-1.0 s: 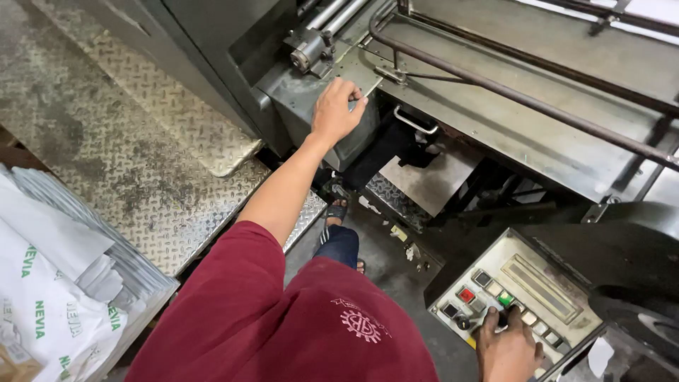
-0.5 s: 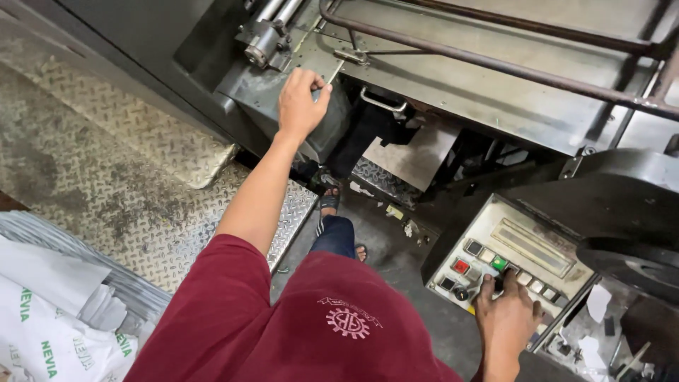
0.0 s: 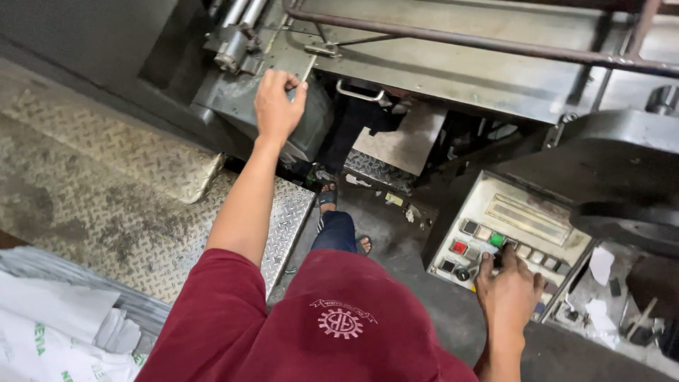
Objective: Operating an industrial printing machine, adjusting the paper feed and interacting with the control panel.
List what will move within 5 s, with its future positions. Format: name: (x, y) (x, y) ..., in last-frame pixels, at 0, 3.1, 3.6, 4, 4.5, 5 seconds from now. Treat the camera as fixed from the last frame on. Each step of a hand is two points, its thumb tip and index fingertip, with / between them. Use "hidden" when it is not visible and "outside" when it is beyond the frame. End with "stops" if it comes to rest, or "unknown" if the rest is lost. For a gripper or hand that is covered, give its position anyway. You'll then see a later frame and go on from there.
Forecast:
left hand: (304, 86)/(294, 86) (301, 86)/(287, 71) (303, 82)/(289, 67) (315, 76)/(300, 62) (337, 91)/(323, 76) (336, 96)/(322, 81)

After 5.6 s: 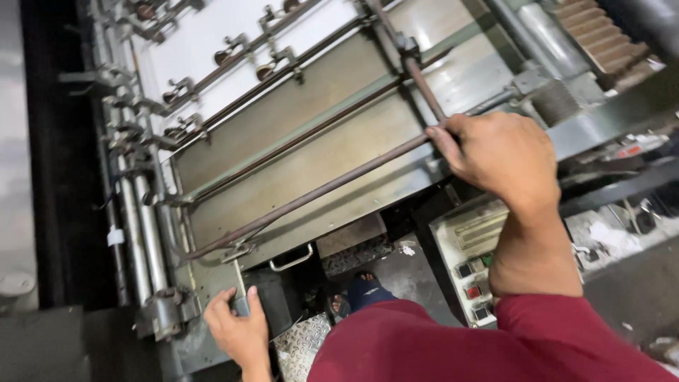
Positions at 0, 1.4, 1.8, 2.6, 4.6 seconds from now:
left hand: (252, 290)/(231, 293) (236, 314)/(217, 317) (238, 314)/(218, 316) (238, 318)/(217, 322) (239, 307)/(218, 310)
right hand: (430, 132)/(450, 134) (430, 135)/(451, 153) (430, 134)/(449, 148) (446, 114)/(462, 137) (446, 133)/(464, 147)

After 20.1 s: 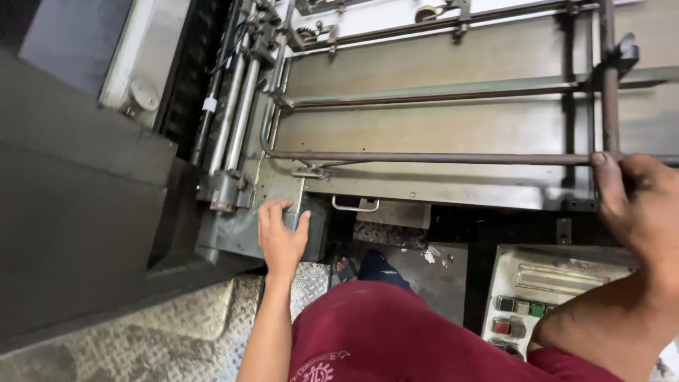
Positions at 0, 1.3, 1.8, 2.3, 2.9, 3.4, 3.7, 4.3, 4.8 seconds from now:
left hand: (307, 215)/(290, 205) (295, 228)/(277, 219) (294, 228)/(276, 219) (308, 220)/(289, 211) (330, 211)/(313, 202) (308, 191)/(293, 182) (305, 192)/(291, 180) (323, 219)/(309, 205) (314, 242)/(298, 232)

